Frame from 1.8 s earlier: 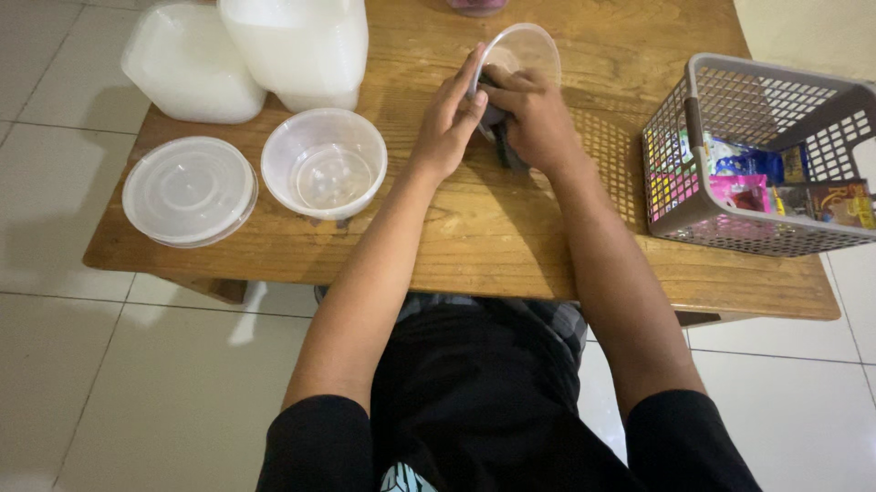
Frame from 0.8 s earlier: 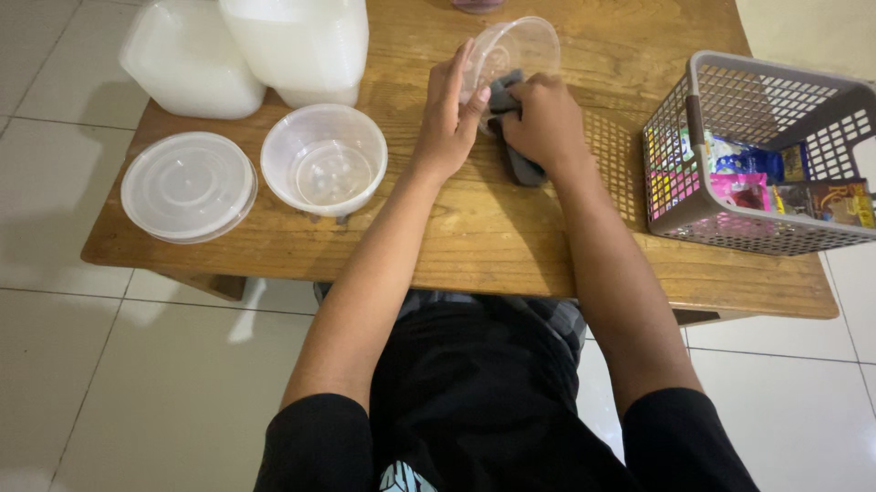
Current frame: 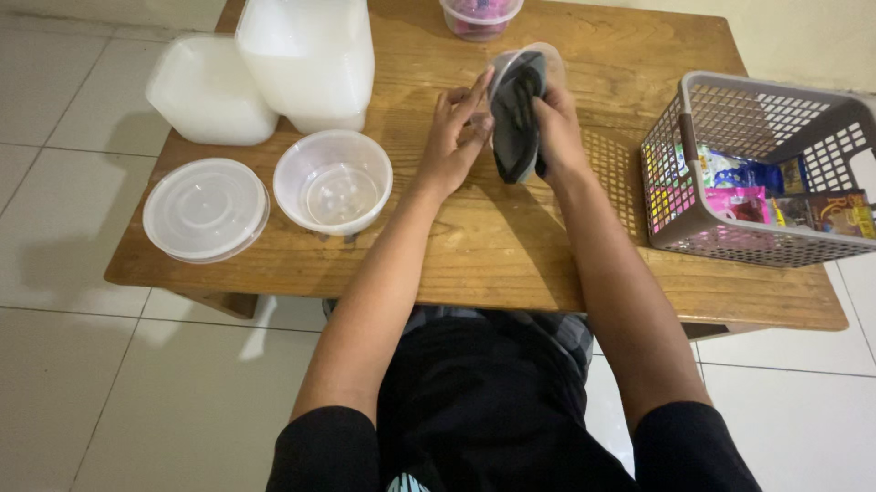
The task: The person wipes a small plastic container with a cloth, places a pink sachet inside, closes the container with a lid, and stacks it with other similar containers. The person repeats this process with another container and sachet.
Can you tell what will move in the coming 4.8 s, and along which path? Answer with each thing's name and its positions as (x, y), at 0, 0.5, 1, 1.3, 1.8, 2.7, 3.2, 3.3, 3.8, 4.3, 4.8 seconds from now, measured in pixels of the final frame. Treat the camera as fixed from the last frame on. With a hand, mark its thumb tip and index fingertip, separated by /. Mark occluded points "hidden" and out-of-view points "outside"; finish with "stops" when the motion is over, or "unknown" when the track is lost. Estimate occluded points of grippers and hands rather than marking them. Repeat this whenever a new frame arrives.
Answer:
small clear round plastic container: (524, 87) (505, 80) (499, 89) (501, 103) (499, 109) (483, 103) (486, 99) (489, 94) (489, 90) (485, 90) (480, 98)
dark gray cloth: (516, 118) (497, 151) (502, 152) (497, 113) (507, 117) (505, 115) (498, 149) (498, 153) (489, 163) (492, 169) (493, 114)
left hand: (491, 120)/(487, 75) (473, 106)/(470, 66) (464, 103)/(462, 64) (464, 101)/(469, 66) (499, 131)/(463, 69) (469, 100)/(461, 64) (469, 104)/(458, 63) (471, 106)/(464, 67) stops
right hand: (527, 101)/(512, 83) (499, 141)/(475, 120) (513, 146)/(478, 131) (515, 123)/(488, 97) (515, 114)/(497, 88) (514, 112)/(501, 95) (511, 135)/(494, 123) (506, 138)/(490, 124) (481, 147)/(465, 123) (499, 151)/(463, 132) (497, 124)/(491, 97)

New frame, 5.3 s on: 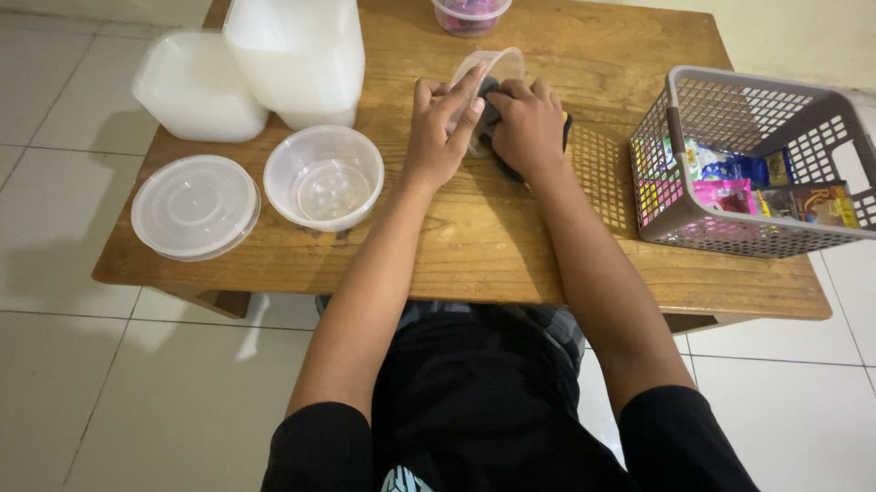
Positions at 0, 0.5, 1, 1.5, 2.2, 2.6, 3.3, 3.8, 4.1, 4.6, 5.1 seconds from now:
small clear round plastic container: (483, 93) (487, 90) (490, 90) (492, 87) (498, 91) (485, 102) (486, 100) (489, 98) (496, 89) (502, 91) (493, 91)
dark gray cloth: (491, 115) (502, 162) (505, 141) (505, 163) (523, 126) (506, 120) (493, 121) (507, 169) (508, 154) (499, 137) (498, 162)
left hand: (481, 106)/(481, 70) (489, 117)/(478, 72) (493, 119)/(482, 75) (496, 124)/(483, 74) (496, 131)/(489, 77) (463, 95)/(466, 61) (474, 104)/(465, 64) (476, 105)/(462, 64) (476, 109)/(471, 64) (484, 107)/(478, 68) (458, 95)/(457, 60)
right hand: (499, 121)/(490, 101) (497, 143)/(485, 126) (502, 122)/(492, 100) (494, 137)/(482, 121) (518, 96)/(503, 85) (511, 99)/(502, 72) (502, 128)/(494, 108) (494, 144)/(487, 135) (502, 128)/(491, 117) (505, 117)/(489, 87) (502, 140)/(467, 124)

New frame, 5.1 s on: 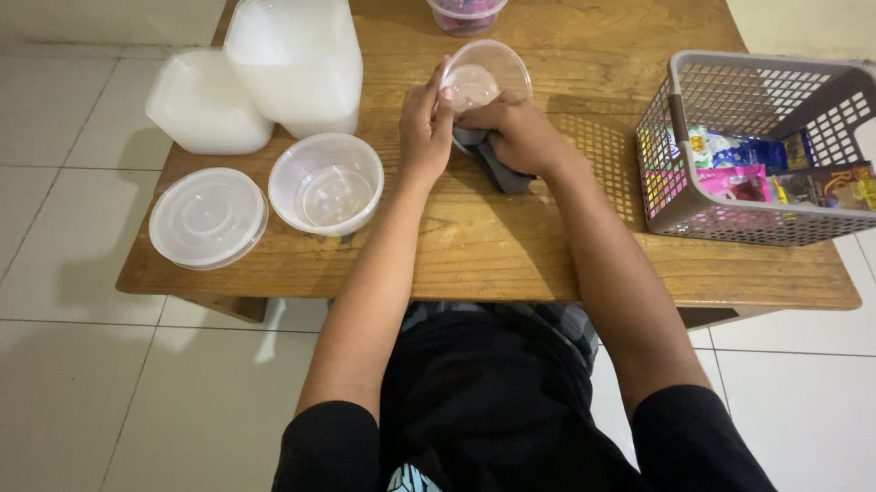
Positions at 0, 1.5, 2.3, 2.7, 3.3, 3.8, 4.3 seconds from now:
small clear round plastic container: (486, 86) (469, 107) (472, 107) (475, 107) (481, 119) stops
dark gray cloth: (494, 159) (591, 151) stops
pink sachet: (732, 183) (732, 183) (732, 183) (732, 183) (732, 183) (732, 183) (764, 176)
left hand: (450, 93)/(447, 57) (451, 116)/(418, 79) (454, 114)/(423, 78) (488, 108)/(471, 73) (619, 109)/(620, 80) (743, 135)/(759, 109) (769, 154)/(775, 129)
right hand: (497, 135)/(460, 122) (506, 132)/(522, 86) (506, 131)/(523, 86) (524, 119)/(534, 79) (700, 135)/(679, 109) (826, 139)/(824, 122) (793, 172)/(802, 141)

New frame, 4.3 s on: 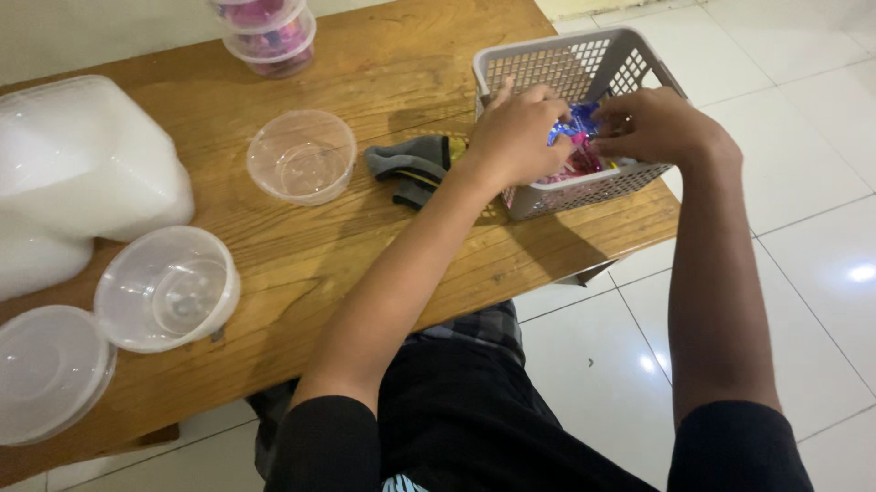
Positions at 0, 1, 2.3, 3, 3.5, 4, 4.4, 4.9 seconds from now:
dark gray cloth: (415, 167) (415, 167) (415, 167) (396, 187) (282, 173) (241, 192) (258, 191) (247, 205)
pink sachet: (576, 157) (570, 80) (281, 116) (275, 122) (273, 117) (268, 98) (244, 114) (257, 106)
left hand: (568, 141)/(568, 117) (555, 96)/(547, 44) (242, 131)/(239, 103) (242, 133)/(238, 107) (246, 137)/(239, 107) (243, 133)/(257, 110) (221, 135)/(230, 112) (235, 128)/(237, 107)
right hand: (597, 149)/(597, 118) (585, 47)/(586, 34) (347, 121)/(363, 114) (397, 161)/(380, 133) (328, 145)/(301, 115) (314, 184)/(255, 140) (323, 172)/(265, 131) (317, 187)/(259, 156)

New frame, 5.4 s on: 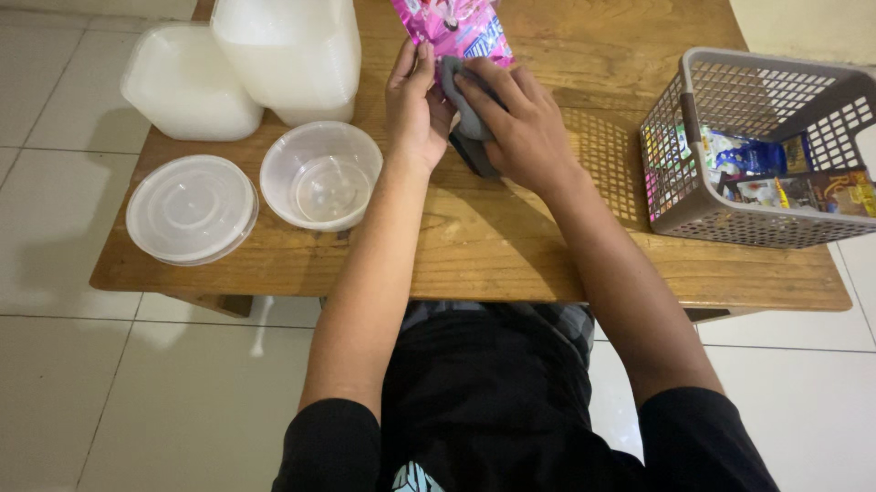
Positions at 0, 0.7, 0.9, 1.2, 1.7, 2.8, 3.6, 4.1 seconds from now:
dark gray cloth: (467, 113) (486, 98) (494, 94) (481, 105) (477, 107) (517, 71) (500, 80) (512, 76)
pink sachet: (453, 34) (444, 35) (445, 36) (451, 33) (472, 26) (491, 58) (490, 47) (488, 50)
left hand: (425, 45)/(433, 25) (424, 50)/(433, 28) (423, 47)/(436, 26) (431, 50)/(440, 32) (445, 56)/(456, 31) (480, 80)/(490, 35) (469, 72)/(473, 30) (463, 63)/(475, 30)
right hand: (495, 124)/(459, 76) (514, 110)/(489, 51) (515, 102)/(495, 44) (508, 113)/(481, 58) (499, 116)/(480, 60) (539, 86)/(526, 22) (524, 97)/(510, 36) (531, 90)/(518, 27)

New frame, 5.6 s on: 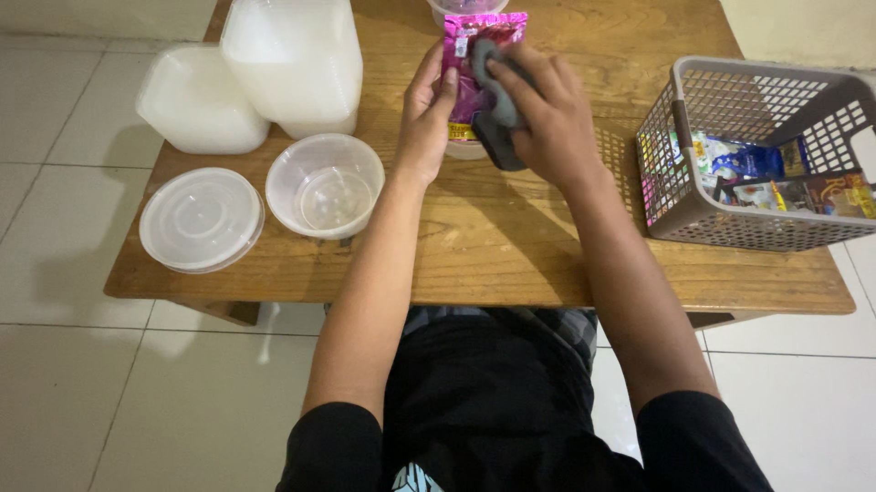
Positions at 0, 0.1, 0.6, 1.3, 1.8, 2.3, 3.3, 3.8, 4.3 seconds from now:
dark gray cloth: (497, 105) (508, 97) (514, 91) (499, 100) (494, 109) (482, 118) (559, 167) (556, 174) (556, 174)
pink sachet: (472, 74) (474, 76) (483, 79) (476, 70) (454, 60) (445, 59) (443, 62) (459, 68) (489, 88)
left hand: (455, 69)/(459, 33) (457, 71)/(461, 34) (468, 76)/(470, 42) (460, 71)/(460, 38) (429, 62)/(427, 30) (421, 62)/(416, 29) (412, 63)/(410, 38) (430, 63)/(436, 50) (463, 74)/(464, 62)
right hand: (522, 114)/(495, 62) (529, 103)/(508, 51) (541, 103)/(527, 40) (525, 111)/(508, 50) (516, 114)/(497, 60) (501, 127)/(473, 82) (537, 138)/(551, 116) (512, 93)/(525, 69) (519, 79)/(538, 36)

